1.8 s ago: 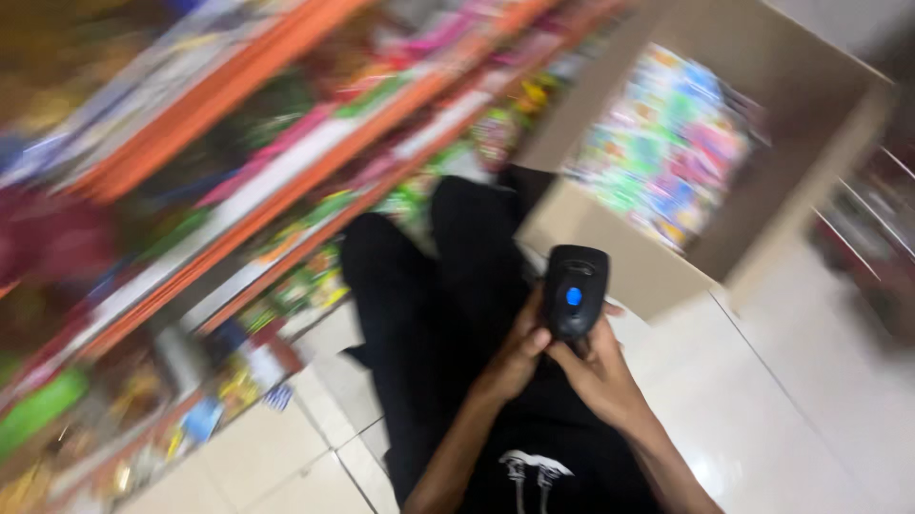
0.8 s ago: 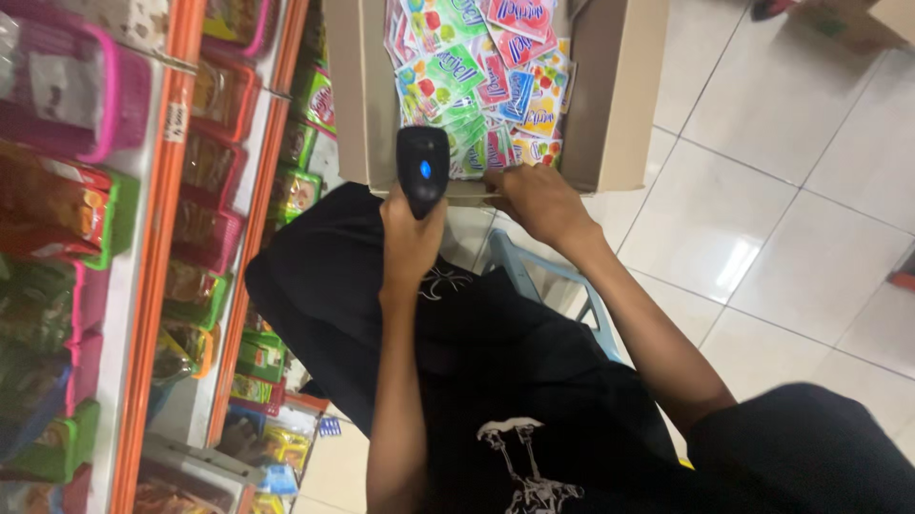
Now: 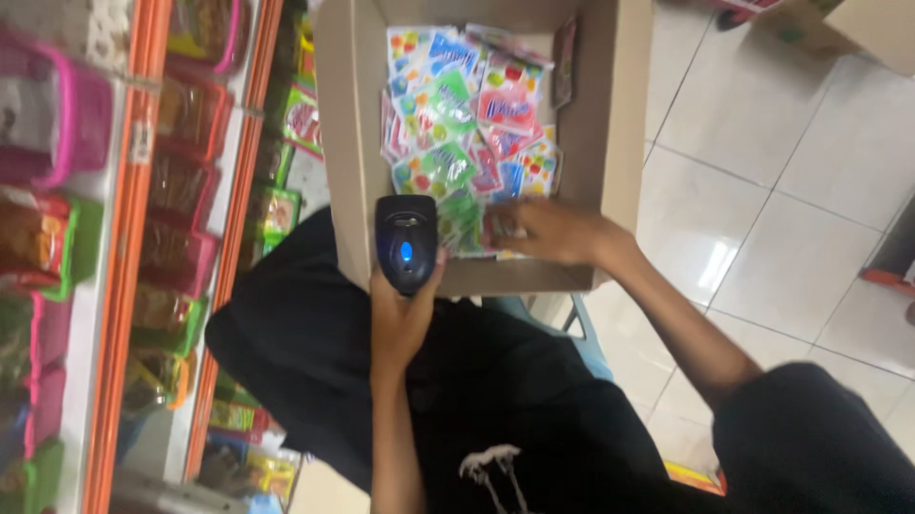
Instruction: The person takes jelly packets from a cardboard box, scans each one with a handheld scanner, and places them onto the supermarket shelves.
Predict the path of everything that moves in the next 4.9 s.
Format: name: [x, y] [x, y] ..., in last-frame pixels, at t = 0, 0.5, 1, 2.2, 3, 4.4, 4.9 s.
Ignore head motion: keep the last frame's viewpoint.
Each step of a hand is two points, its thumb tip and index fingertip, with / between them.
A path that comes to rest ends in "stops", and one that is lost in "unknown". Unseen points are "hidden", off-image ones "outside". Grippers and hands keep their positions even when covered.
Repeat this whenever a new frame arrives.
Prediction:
black handheld barcode scanner: [406, 243] [407, 216] [352, 266] [333, 398] [352, 383] outside outside
pink jelly packet: [508, 97] [506, 102] [440, 165] [267, 370] [247, 406] outside outside
left hand: [441, 263]/[435, 250] [421, 235]/[386, 208] [388, 248]/[380, 234] [352, 395]/[357, 389] [362, 382]/[333, 388] outside outside
right hand: [498, 243]/[498, 236] [499, 140]/[474, 97] [470, 151]/[453, 119] [285, 344]/[280, 337] [287, 355]/[290, 363] outside outside

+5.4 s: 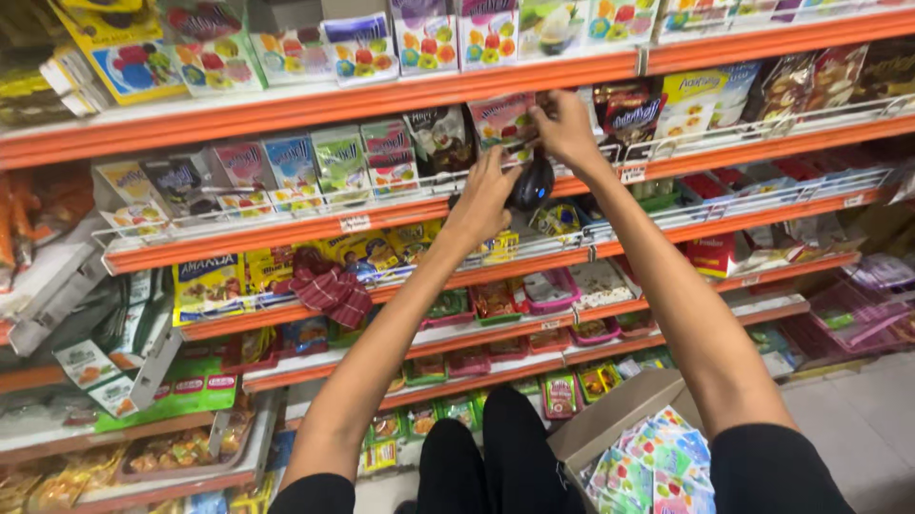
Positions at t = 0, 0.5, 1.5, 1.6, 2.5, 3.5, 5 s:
black handheld barcode scanner: [532, 184] [529, 200] [599, 429] [595, 433] [560, 418] [502, 445] [503, 182]
pink jelly packet: [673, 451] [673, 451] [673, 451] [677, 450] [621, 433] [505, 383] [486, 118]
left hand: [502, 210]/[519, 165] [501, 218]/[522, 179] [629, 452]/[633, 447] [618, 458]/[621, 451] [611, 447]/[594, 428] [478, 449]/[499, 407] [483, 209]/[492, 157]
right hand: [531, 106]/[530, 108] [512, 130]/[533, 105] [657, 490]/[674, 484] [658, 470]/[686, 454] [677, 467]/[661, 435] [514, 390]/[522, 349] [494, 113]/[494, 105]

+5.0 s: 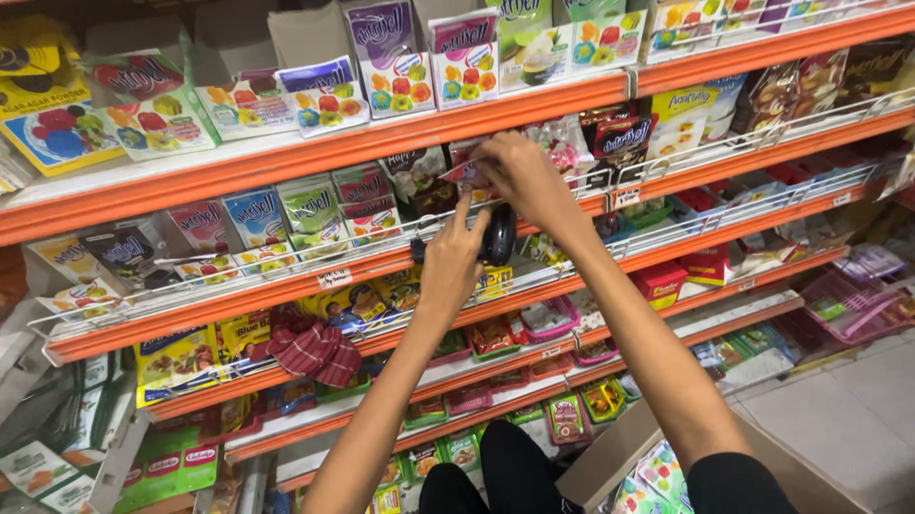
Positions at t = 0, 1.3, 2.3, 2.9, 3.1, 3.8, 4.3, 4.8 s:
black handheld barcode scanner: [496, 236] [601, 465] [625, 494] [596, 467] [580, 465] outside [503, 504] [408, 250]
pink jelly packet: [473, 168] hidden hidden hidden hidden hidden hidden [429, 142]
pink jelly packet: hidden hidden [727, 465] [694, 495] [665, 480] [590, 461] [542, 449] [492, 176]
left hand: [477, 264]/[483, 212] [625, 481]/[629, 468] [614, 502]/[621, 476] outside/[627, 495] [630, 511]/[608, 490] outside [492, 501]/[495, 470] [415, 276]/[404, 248]
right hand: [482, 168]/[481, 160] [654, 505]/[672, 500] [701, 481]/[713, 467] outside/[727, 490] [689, 502]/[682, 482] [599, 484]/[600, 457] [556, 469]/[539, 437] [514, 183]/[525, 149]

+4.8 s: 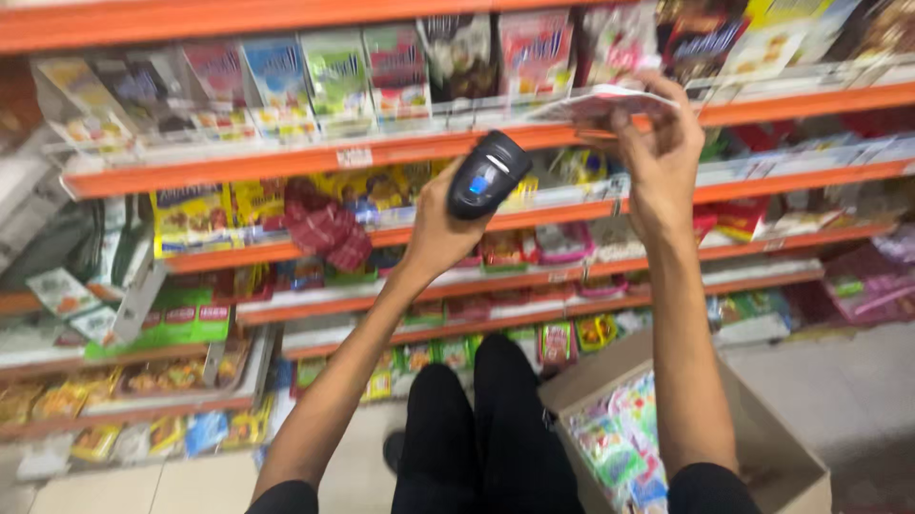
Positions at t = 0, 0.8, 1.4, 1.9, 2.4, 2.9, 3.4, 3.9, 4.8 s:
black handheld barcode scanner: [488, 174] [534, 124] [530, 121] [529, 131] [562, 320] [647, 468] [652, 471] [649, 437] [526, 464]
pink jelly packet: [603, 106] [517, 67] stops
left hand: [490, 203]/[484, 172] [501, 161]/[518, 94] [495, 149]/[520, 95] [495, 160]/[523, 92] [559, 335]/[567, 295] [624, 459]/[646, 437] [633, 469]/[648, 445] [635, 453]/[645, 417] [537, 495]/[541, 471]
right hand: [617, 118]/[637, 83] [536, 82]/[543, 71] [543, 83]/[553, 57] [583, 122]/[589, 102] [709, 422]/[710, 419] [604, 493]/[612, 492] unknown

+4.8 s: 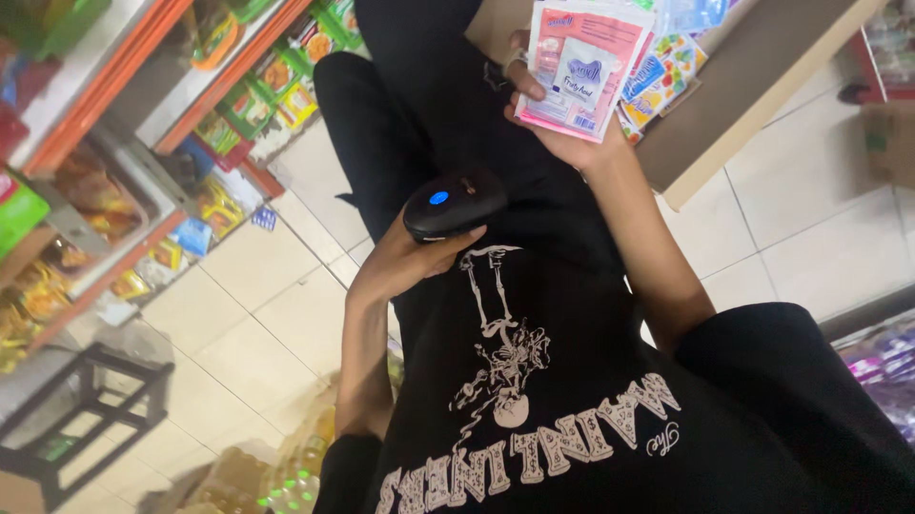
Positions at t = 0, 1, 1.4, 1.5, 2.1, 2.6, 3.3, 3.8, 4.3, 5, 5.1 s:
black handheld barcode scanner: [453, 204] [301, 157] [313, 166] [321, 177] outside outside outside outside outside outside outside
pink jelly packet: [583, 69] [397, 71] [410, 120] [414, 119] hidden hidden hidden hidden hidden hidden hidden
left hand: [478, 234]/[477, 199] [375, 154]/[349, 148] [356, 174]/[330, 157] [354, 175]/[327, 151] outside unknown
right hand: [576, 40]/[523, 50] [410, 126]/[390, 127] [422, 152]/[403, 130] [416, 154]/[404, 127] unknown

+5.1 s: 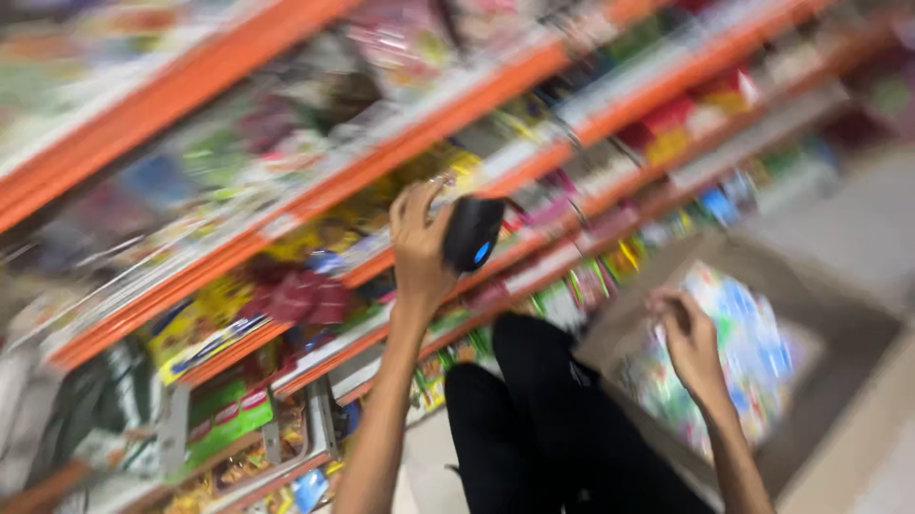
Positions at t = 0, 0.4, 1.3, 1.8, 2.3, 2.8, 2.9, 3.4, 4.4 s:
black handheld barcode scanner: [473, 234] [583, 337] [594, 353] [601, 342] [598, 337] [598, 325] [598, 327] [606, 410] [424, 409]
pink jelly packet: hidden hidden hidden hidden [641, 315] [718, 338] [724, 354] [676, 355] [512, 445]
green jelly packet: [629, 277] [629, 277] [669, 312] [700, 358] stops
left hand: [474, 235]/[462, 201] [594, 341]/[595, 320] [600, 355]/[587, 334] [605, 355]/[587, 327] [606, 348]/[589, 326] [610, 346]/[589, 320] [619, 352]/[611, 344] [624, 438]/[606, 446] [462, 411]/[452, 398]
right hand: [654, 302]/[645, 293] [626, 377]/[626, 362] [606, 347]/[627, 305] [589, 296]/[621, 262] [643, 323]/[644, 299] [718, 309]/[710, 318] [716, 303]/[705, 321] [678, 299]/[647, 319] [563, 338]/[520, 341]

